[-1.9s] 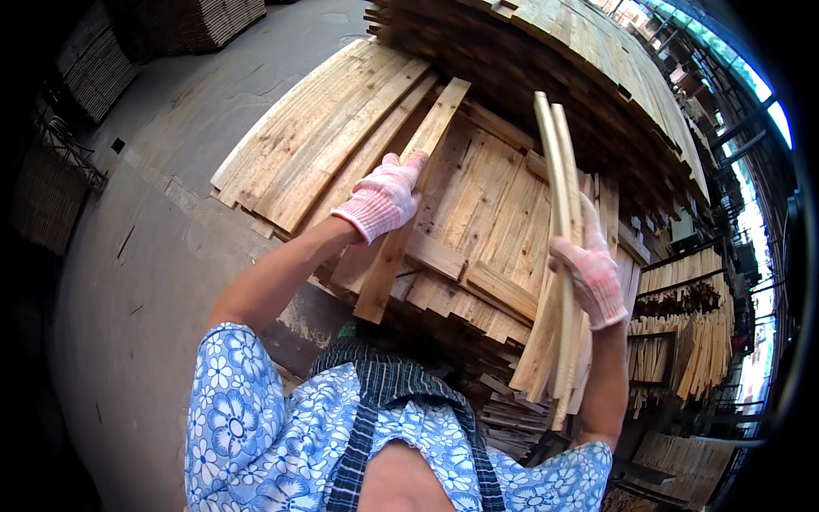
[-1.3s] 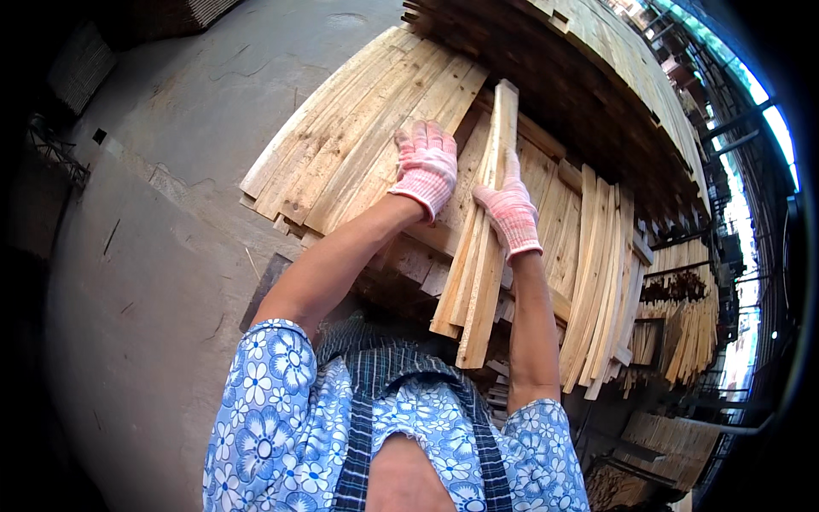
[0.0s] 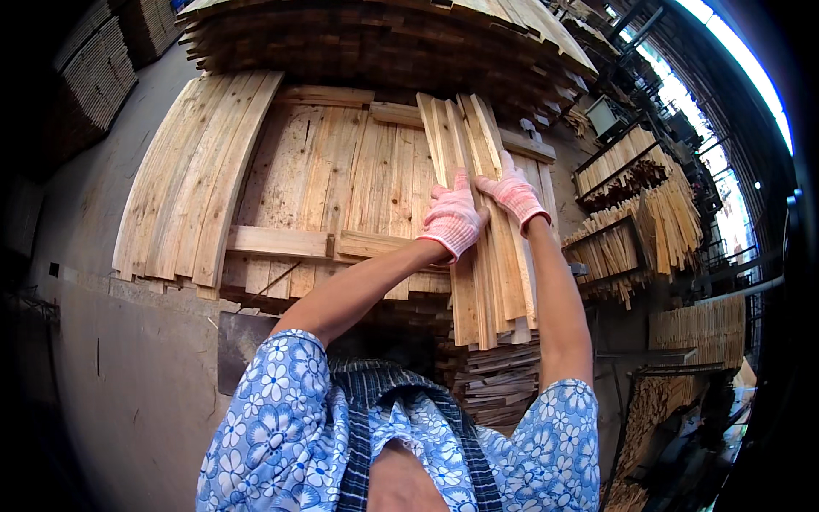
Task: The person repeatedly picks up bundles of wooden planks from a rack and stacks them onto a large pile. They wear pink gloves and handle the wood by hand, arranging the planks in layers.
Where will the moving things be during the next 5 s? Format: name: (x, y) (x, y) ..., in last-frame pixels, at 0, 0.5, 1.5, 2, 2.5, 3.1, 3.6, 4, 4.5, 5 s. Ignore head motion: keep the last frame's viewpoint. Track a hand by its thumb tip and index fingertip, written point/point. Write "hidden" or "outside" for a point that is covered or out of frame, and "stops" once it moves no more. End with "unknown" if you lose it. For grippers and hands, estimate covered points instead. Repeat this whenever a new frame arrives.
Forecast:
small bunch of planks: (458, 218) (295, 185) (282, 181) (282, 181) hidden hidden hidden hidden hidden hidden
small bunch of planks: (499, 205) (484, 212) (267, 178) (276, 180) (276, 182) (273, 176) (300, 172) (297, 173) (308, 175) (291, 184)
flat wooden plank: hidden hidden hidden hidden (253, 181) (190, 173) (214, 179) (259, 180) (265, 185) (265, 185)
left hand: (489, 213)/(453, 172) (317, 169)/(281, 133) (165, 137)/(151, 125) (199, 147)/(188, 129) (276, 180)/(262, 144) (199, 179)/(196, 149) (232, 161)/(217, 127) (278, 182)/(265, 141) (223, 141)/(217, 128) (167, 165)/(157, 173)
right hand: (474, 179)/(503, 152) (485, 176)/(498, 148) (317, 123)/(343, 106) (311, 128)/(340, 107) (297, 131)/(325, 122) (297, 132)/(328, 121) (316, 133)/(342, 121) (313, 127)/(321, 123) (315, 127)/(338, 119) (284, 135)/(319, 117)

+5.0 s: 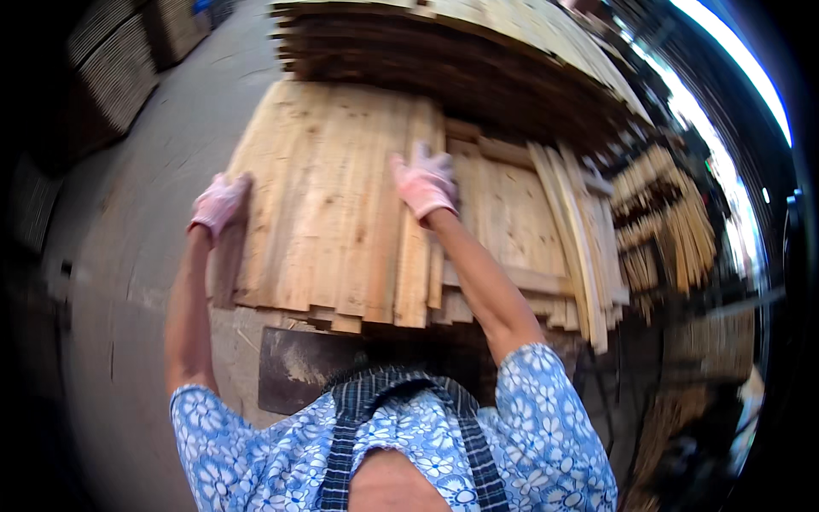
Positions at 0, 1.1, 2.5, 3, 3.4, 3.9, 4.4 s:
small bunch of planks: (417, 211) (355, 197) hidden hidden hidden hidden hidden
bunch of wooden planks: (576, 237) (561, 241) (548, 233) (537, 219) (477, 213) (465, 215) (458, 215)
flat wooden plank: hidden hidden hidden (439, 210) (425, 217) (399, 214) (405, 216)
left hand: (242, 177)/(221, 184) (547, 219)/(506, 200) (484, 163)/(461, 149) (451, 210)/(438, 175) (433, 207)/(425, 174) (423, 187)/(422, 166) (229, 166)/(227, 169)
right hand: (395, 159)/(425, 145) (545, 228)/(550, 208) (504, 185)/(504, 152) (513, 196)/(524, 163) (464, 196)/(475, 163) (443, 194)/(458, 167) (447, 202)/(469, 169)

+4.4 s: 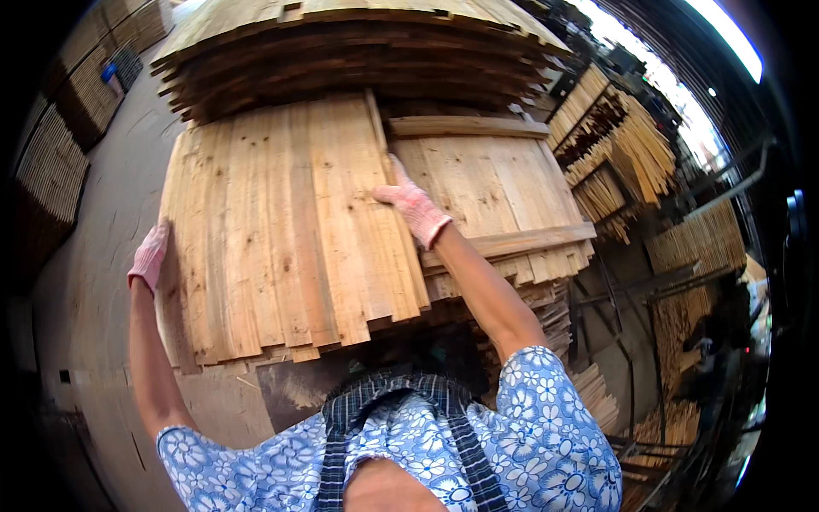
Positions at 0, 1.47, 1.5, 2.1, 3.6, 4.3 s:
bunch of wooden planks: (377, 211) (308, 216) stops
large bundle of planks: hidden hidden hidden (529, 280) (532, 299) (543, 301)
left hand: (163, 226)/(164, 228) (456, 292)/(475, 257) (484, 305)/(503, 274) (504, 346)/(501, 346) (491, 292)/(473, 287) (518, 316)/(503, 303)
right hand: (372, 198)/(389, 156) (574, 239)/(590, 226) (577, 253)/(592, 240) (523, 355)/(520, 355) (510, 305)/(524, 316) (531, 316)/(531, 325)

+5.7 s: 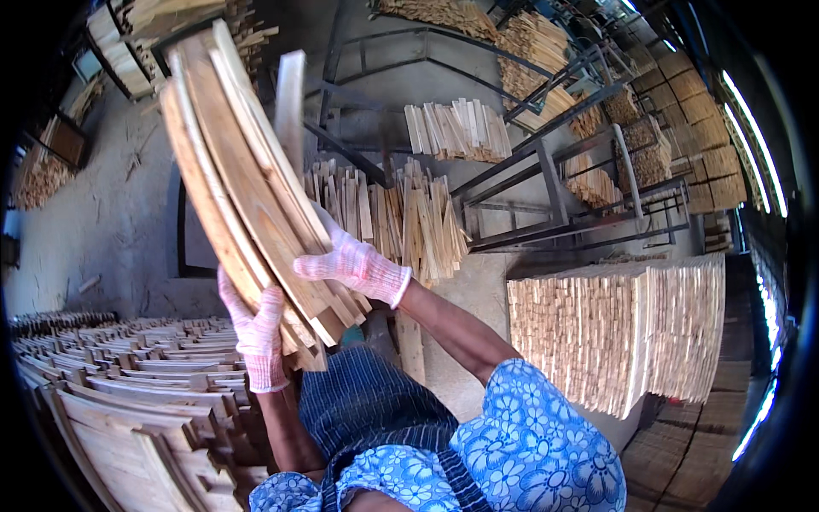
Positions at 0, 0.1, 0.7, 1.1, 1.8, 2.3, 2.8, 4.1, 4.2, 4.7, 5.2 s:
large bundle of planks: (250, 205) (204, 189) outside outside outside (129, 494) (133, 492) (133, 492) (124, 499) outside outside
left hand: (272, 288)/(225, 263) (249, 307)/(179, 277) outside outside outside outside outside outside stops
right hand: (299, 271)/(303, 202) (278, 296)/(277, 185) unknown

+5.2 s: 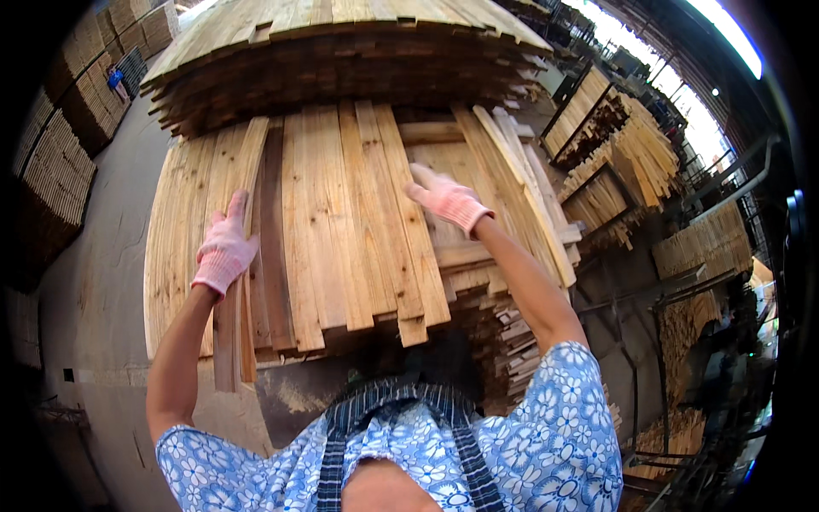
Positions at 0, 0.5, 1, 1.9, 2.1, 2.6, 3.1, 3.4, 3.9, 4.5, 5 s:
bunch of narrow wooden strips: (235, 250) (232, 248) (250, 246) (234, 243) (230, 246) (327, 237) (195, 342) (239, 435) (304, 370) (238, 393) (215, 383)
pair of narrow wooden strips: hidden hidden hidden hidden hidden (355, 227) (303, 194) (289, 199) (277, 200) (216, 140) (221, 153)
pale wooden plank: (527, 192) (528, 180) (453, 206) (437, 213) (437, 213) hidden hidden hidden hidden hidden hidden
pair of wooden planks: hidden hidden (531, 194) (485, 215) (464, 211) (441, 197) (441, 197) (441, 197) (441, 197) hidden hidden
left hand: (251, 240)/(236, 192) (243, 242)/(230, 197) (265, 229)/(250, 186) (243, 235)/(236, 187) (241, 235)/(231, 187) (319, 179)/(292, 174) (162, 313)/(172, 295) (205, 437)/(210, 416) (329, 368)/(293, 344) (235, 385)/(233, 374) (235, 370)/(246, 351)
right hand: (406, 188)/(414, 163) (508, 155)/(505, 140) (454, 194)/(442, 176) (472, 188)/(468, 175) (448, 185)/(444, 166) (323, 183)/(330, 153) (317, 208)/(290, 177) (309, 214)/(285, 188) (307, 213)/(278, 189) (232, 152)/(205, 140) (236, 157)/(214, 145)

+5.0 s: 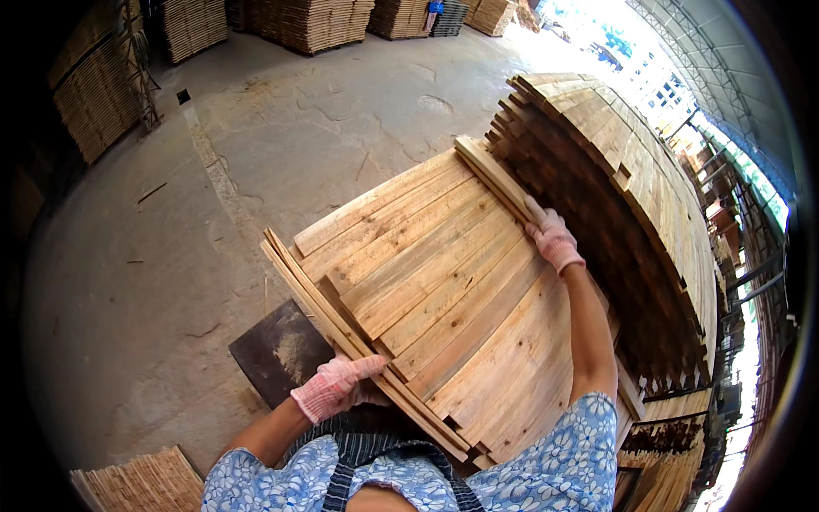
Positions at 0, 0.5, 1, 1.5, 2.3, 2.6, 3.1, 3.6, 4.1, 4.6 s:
bunch of narrow wooden strips: (358, 352) (363, 345) (336, 353) (375, 352) (461, 325) (478, 346) (589, 477) (589, 477) hidden hidden
pair of narrow wooden strips: (525, 211) (520, 206) (561, 238) (561, 238) (561, 238) (561, 238) (561, 238) (561, 238) hidden hidden
left hand: (381, 362)/(390, 351) (389, 359)/(376, 343) (358, 367)/(352, 344) (380, 338)/(393, 351) (447, 331)/(476, 313) (408, 307)/(454, 286) outside outside (466, 478)/(457, 471) (471, 489)/(456, 471)
right hand: (529, 229)/(527, 199) (525, 226)/(523, 198) (340, 197)/(354, 206) (395, 362)/(389, 325) (499, 390)/(496, 363) (475, 368)/(468, 340) outside outside (460, 508)/outside outside

